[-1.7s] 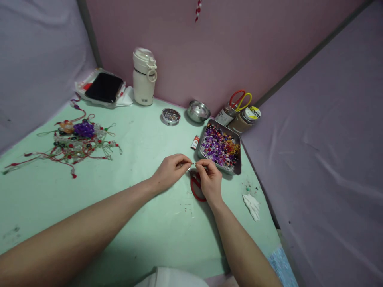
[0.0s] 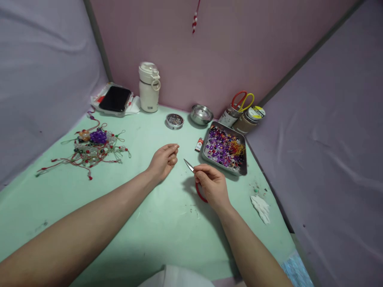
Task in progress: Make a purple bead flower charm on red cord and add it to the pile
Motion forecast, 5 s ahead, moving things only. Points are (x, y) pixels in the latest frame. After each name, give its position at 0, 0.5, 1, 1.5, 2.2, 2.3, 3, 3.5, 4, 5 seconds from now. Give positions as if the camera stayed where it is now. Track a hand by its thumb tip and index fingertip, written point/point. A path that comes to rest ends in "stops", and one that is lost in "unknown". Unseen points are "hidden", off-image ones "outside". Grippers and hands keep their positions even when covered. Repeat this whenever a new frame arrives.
clear beading line with small clear beads: (186, 158) (187, 159) (193, 160) (198, 164) (198, 164) (198, 164) (198, 165) stops
left hand: (179, 146)/(177, 148) (181, 147)/(179, 150) (190, 153)/(189, 156) (196, 161)/(195, 163) (197, 163)/(196, 165) (196, 163)/(196, 165) (195, 163)/(195, 163) (196, 164)/(196, 164) (196, 165)/(197, 165) (196, 168)/(198, 169)
right hand: (196, 172)/(194, 169) (196, 173)/(195, 173) (211, 164)/(210, 165) (210, 168)/(207, 167) (208, 167)/(204, 167) (208, 167)/(204, 167) (207, 167)/(204, 168) (207, 168)/(204, 169) (207, 169)/(204, 170) (203, 168)/(201, 170)

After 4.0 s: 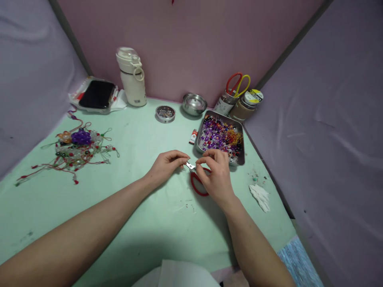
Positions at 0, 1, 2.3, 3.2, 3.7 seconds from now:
clear beading line with small clear beads: (191, 161) (192, 162) (192, 162) (183, 162) (181, 167)
left hand: (188, 160)/(190, 159) (189, 162)/(191, 163) (190, 159)/(187, 157) (183, 153)/(180, 155) (183, 155)/(180, 157)
right hand: (200, 163)/(197, 164) (196, 162)/(194, 164) (194, 158)/(195, 160) (192, 162)/(189, 164) (184, 169)/(181, 171)

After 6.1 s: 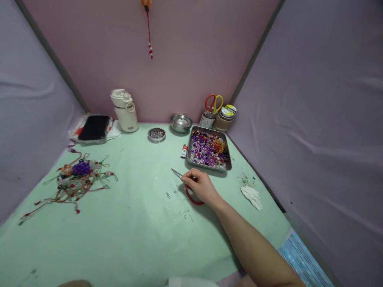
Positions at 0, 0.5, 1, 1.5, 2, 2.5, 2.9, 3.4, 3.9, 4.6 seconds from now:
right hand: (183, 178)/(183, 182) (182, 181)/(181, 184) (184, 177)/(184, 181) (186, 176)/(185, 180) (183, 176)/(184, 179) (183, 178)/(184, 181) (183, 178)/(183, 180) (182, 181)/(182, 184) (176, 185)/(176, 184) (176, 186)/(175, 182)

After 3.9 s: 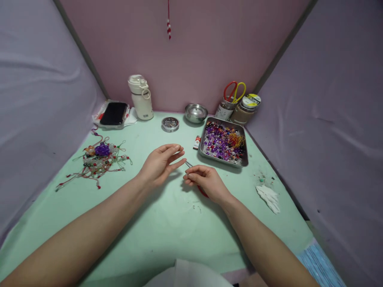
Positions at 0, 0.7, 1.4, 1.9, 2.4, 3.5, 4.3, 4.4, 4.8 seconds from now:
clear beading line with small clear beads: (184, 172) (184, 174) (197, 172) (195, 172) (193, 174) (189, 170) (188, 151) (190, 150) (189, 153)
small faceted bead: hidden hidden hidden hidden hidden (206, 142) (189, 140) stops
left hand: (181, 146)/(179, 148) (181, 147)/(181, 149) (201, 172)/(201, 173) (198, 165)/(196, 168) (194, 166)/(193, 170) (191, 164)/(191, 167) (192, 144)/(189, 149) (193, 143)/(190, 148) (191, 148)/(189, 152)
right hand: (187, 175)/(186, 173) (186, 176)/(186, 172) (198, 166)/(197, 168) (201, 162)/(201, 165) (216, 141)/(214, 143) (208, 143)/(205, 146) (190, 138)/(191, 138) (191, 137)/(191, 138) (190, 139)/(189, 136)

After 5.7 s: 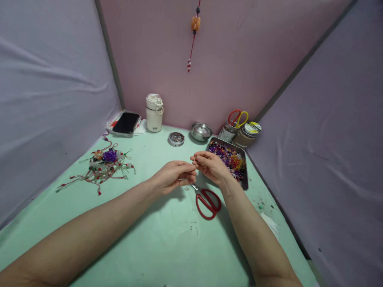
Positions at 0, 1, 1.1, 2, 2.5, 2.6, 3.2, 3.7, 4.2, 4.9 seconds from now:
small dark bead: hidden hidden hidden hidden (209, 160) (210, 157) (200, 154) stops
left hand: (197, 166)/(195, 170) (196, 166)/(194, 169) (196, 167)/(195, 169) (194, 161)/(191, 163) stops
right hand: (195, 157)/(196, 155) (196, 161)/(196, 160) (196, 162)/(196, 160) (209, 165)/(207, 168) (211, 163)/(208, 165) (211, 159)/(208, 160) (204, 152)/(204, 151) (201, 153)/(200, 151) stops

